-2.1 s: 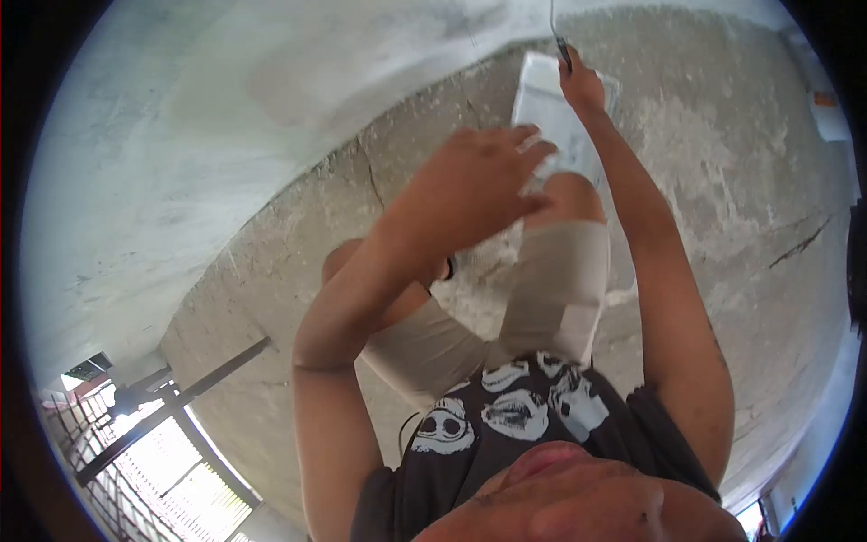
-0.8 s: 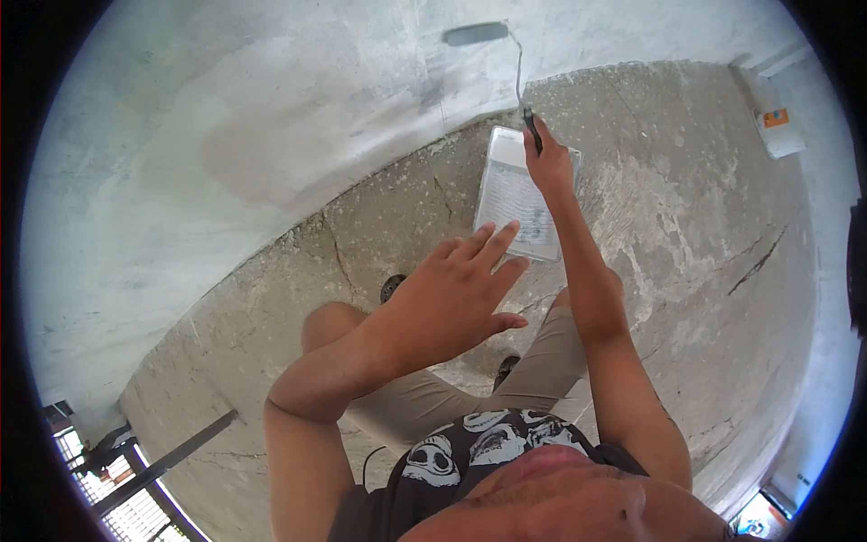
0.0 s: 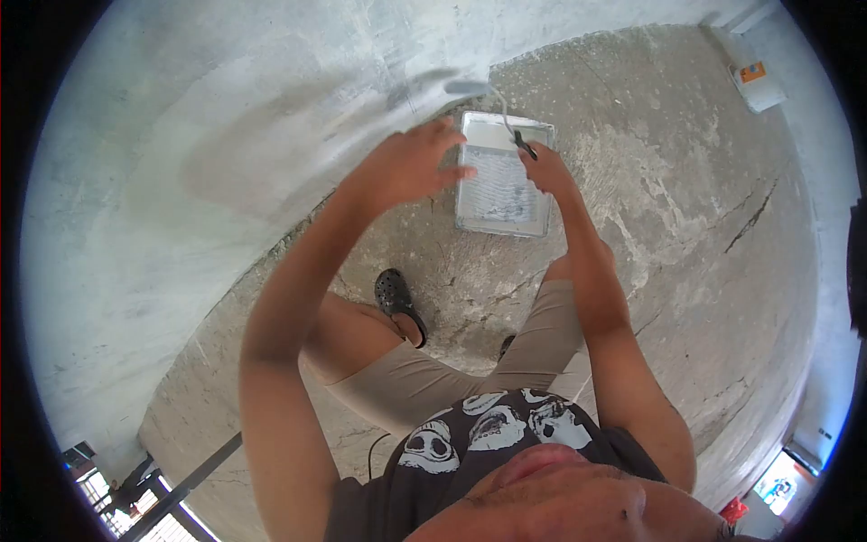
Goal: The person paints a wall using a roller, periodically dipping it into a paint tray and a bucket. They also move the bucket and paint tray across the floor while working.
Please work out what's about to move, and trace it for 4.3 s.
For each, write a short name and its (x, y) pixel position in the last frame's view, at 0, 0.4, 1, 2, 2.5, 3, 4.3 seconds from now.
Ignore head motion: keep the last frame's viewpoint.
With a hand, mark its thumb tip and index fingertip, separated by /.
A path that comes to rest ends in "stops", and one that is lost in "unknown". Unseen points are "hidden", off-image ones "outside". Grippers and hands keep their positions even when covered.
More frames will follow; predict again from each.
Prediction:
small paint roller with black handle: (516, 135) (528, 172) (518, 207) (528, 161) (461, 66) (464, 65) (435, 100)
left hand: (469, 175)/(457, 140) (455, 196)/(449, 175) (442, 185)/(433, 162) (444, 184)/(435, 161) (442, 194)/(432, 173) (434, 205)/(424, 188) (438, 217)/(436, 199)
right hand: (521, 154)/(523, 153) (530, 190)/(535, 190) (520, 220)/(524, 213) (533, 182)/(532, 182) (455, 81)/(455, 71) (455, 84)/(452, 81) (428, 120)/(442, 102)

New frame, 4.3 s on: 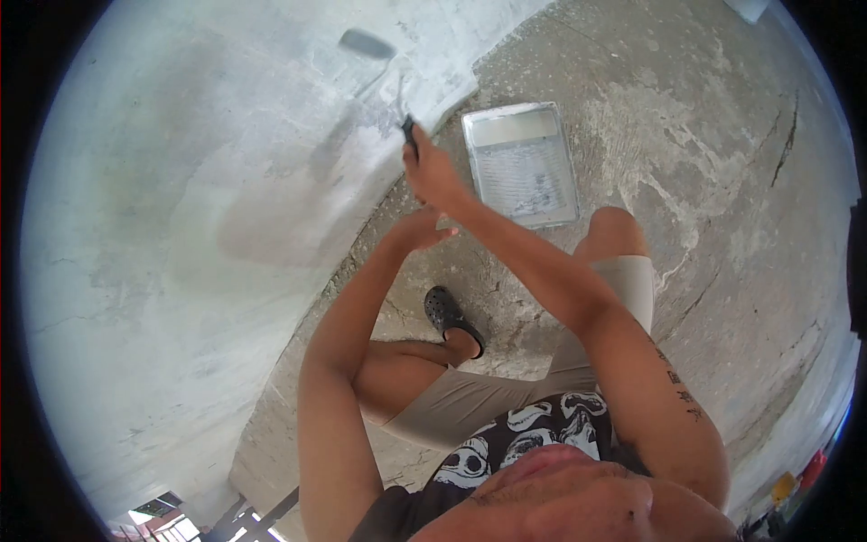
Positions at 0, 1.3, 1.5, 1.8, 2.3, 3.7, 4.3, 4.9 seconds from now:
small paint roller with black handle: (408, 123) (444, 83) (407, 143) (449, 73) (453, 81) (447, 114) (437, 137) (429, 150)
left hand: (454, 232)/(450, 213) (445, 233)/(434, 216) (442, 233)/(431, 217) (445, 238)/(436, 219) (443, 241)/(431, 223) (443, 267)/(430, 258) (450, 276)/(431, 279) (449, 281)/(431, 284)
right hand: (406, 145)/(417, 122) (433, 98)/(438, 94) (410, 153)/(418, 133) (442, 87)/(443, 88) (447, 94)/(443, 95) (440, 125)/(441, 125) (432, 149)/(432, 147) (427, 162)/(427, 168)

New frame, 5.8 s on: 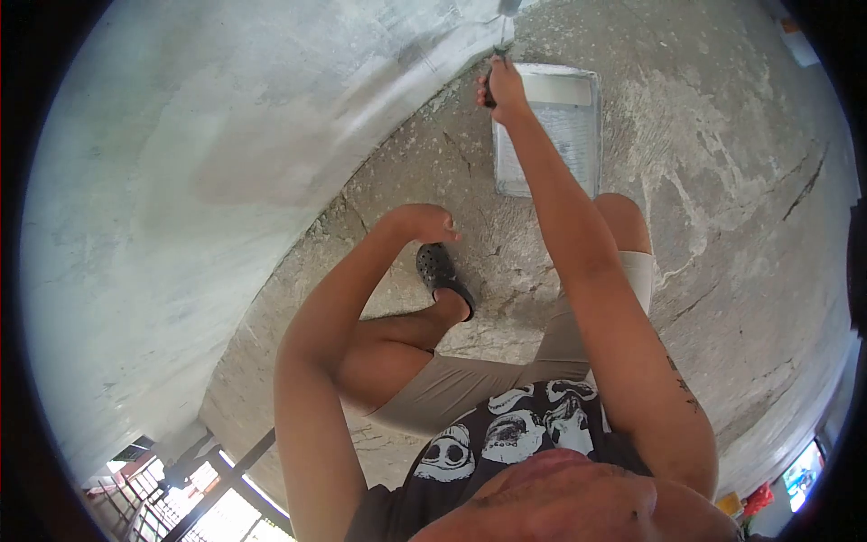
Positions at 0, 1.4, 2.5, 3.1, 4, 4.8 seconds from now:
small paint roller with black handle: (499, 53) (499, 76) (464, 106) (533, 122) (580, 142) (587, 162)
left hand: (459, 238)/(437, 233) (450, 245)/(428, 243) (452, 240)/(431, 238) (463, 231)/(436, 226) (489, 217)/(476, 199) (328, 212)/(317, 202)
right hand: (496, 57)/(489, 67) (491, 85)/(488, 93) (458, 111)/(457, 120) (537, 138)/(538, 130) (578, 158)/(581, 146) (600, 166)/(609, 173)

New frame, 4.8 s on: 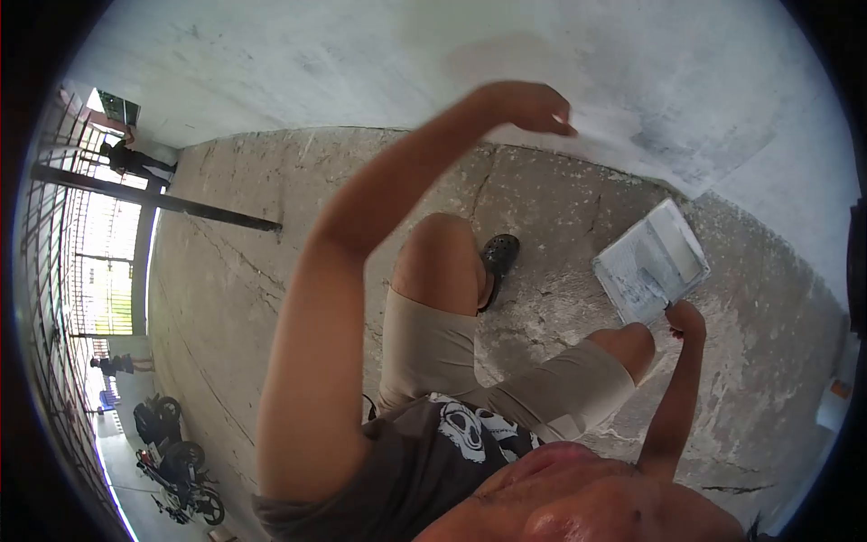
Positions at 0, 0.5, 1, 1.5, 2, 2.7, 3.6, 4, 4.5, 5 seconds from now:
small paint roller with black handle: (668, 304) (703, 247) (623, 174) (619, 176) (647, 148) (645, 145) hidden hidden hidden hidden
left hand: (575, 137)/(561, 125) (516, 40)/(494, 30) (526, 30)/(504, 26) (521, 25)/(501, 28) (518, 31)/(494, 21) (498, 23)/(476, 23) unknown
right hand: (672, 314)/(671, 324) (701, 274)/(708, 258) (620, 191)/(629, 186) (619, 183)/(629, 183) (647, 159)/(657, 158) (641, 160)/(647, 159) unknown

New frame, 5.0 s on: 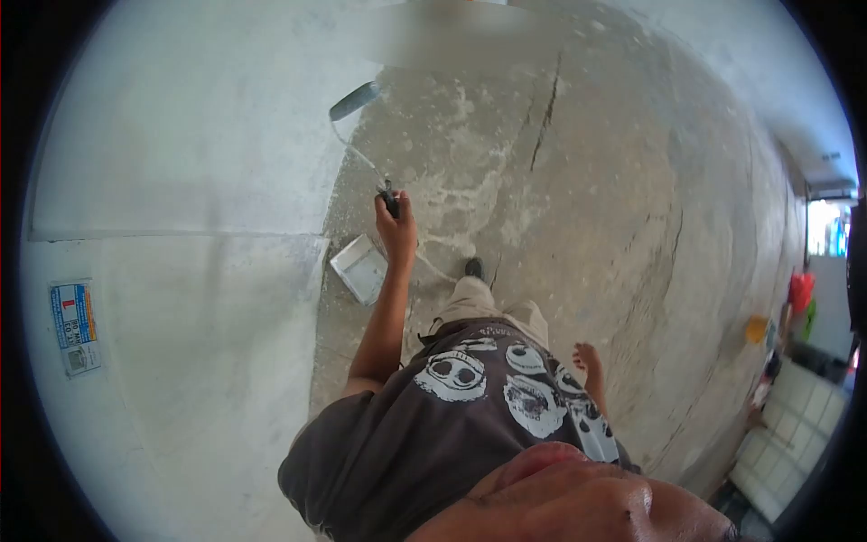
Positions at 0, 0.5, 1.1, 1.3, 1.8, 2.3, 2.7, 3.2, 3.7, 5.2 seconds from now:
small paint roller with black handle: (385, 191) (408, 80) (414, 10) outside outside outside outside outside (491, 20) (611, 255)
white paint bucket with orange label: (484, 7) (484, 7) (484, 7) (484, 7) (484, 7) (484, 7) (491, 4) outside outside (387, 207)
left hand: (401, 198)/(393, 201) (425, 81)/(414, 86) (426, 8)/(425, 14) outside outside outside outside outside (492, 15)/(493, 20) (606, 249)/(601, 248)
right hand: (575, 345)/(574, 349) (619, 256)/(617, 261) (582, 2)/(580, 9) (582, 38)/(582, 45) (568, 31)/(571, 37) outside/(519, 1) outside outside outside (362, 188)/(366, 176)

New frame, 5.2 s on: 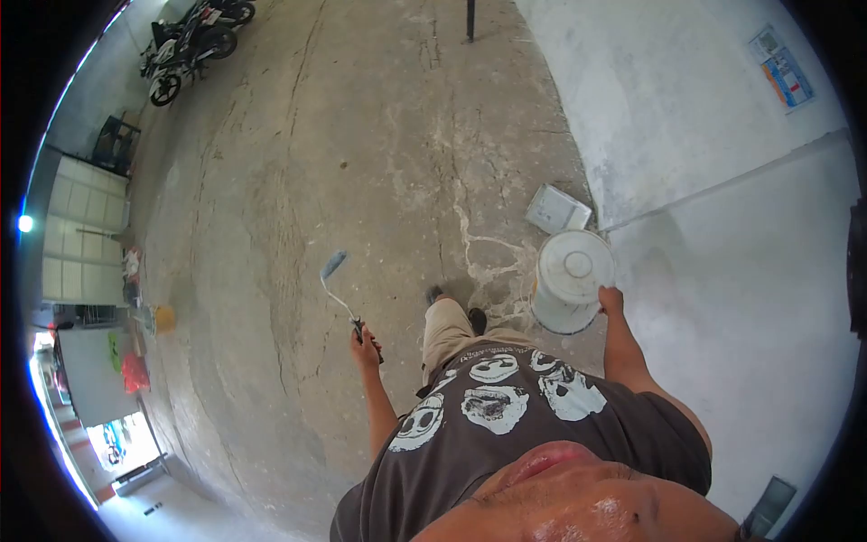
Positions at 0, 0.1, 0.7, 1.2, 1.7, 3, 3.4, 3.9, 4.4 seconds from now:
small paint roller with black handle: (356, 322) (353, 307) (337, 122) (394, 38) (423, 9) (504, 48) (543, 71) (546, 80) (549, 85)
white paint bucket with orange label: (572, 279) (570, 260) (549, 149) (506, 78) (477, 60) (493, 95) (500, 92) stops
left hand: (364, 326)/(368, 325) (360, 307)/(363, 307) (342, 124)/(345, 128) (395, 39)/(397, 43) (423, 10)/(423, 14) (501, 47)/(500, 51) (540, 69)/(539, 73) (544, 80)/(541, 83) (546, 78)/(546, 83)
right hand: (602, 287)/(602, 299) (600, 265)/(601, 278) (575, 143)/(582, 149) (522, 83)/(524, 88) (479, 69)/(481, 72) (494, 108)/(497, 115) (494, 91)/(497, 102) (519, 86)/(516, 93) (543, 84)/(539, 88)

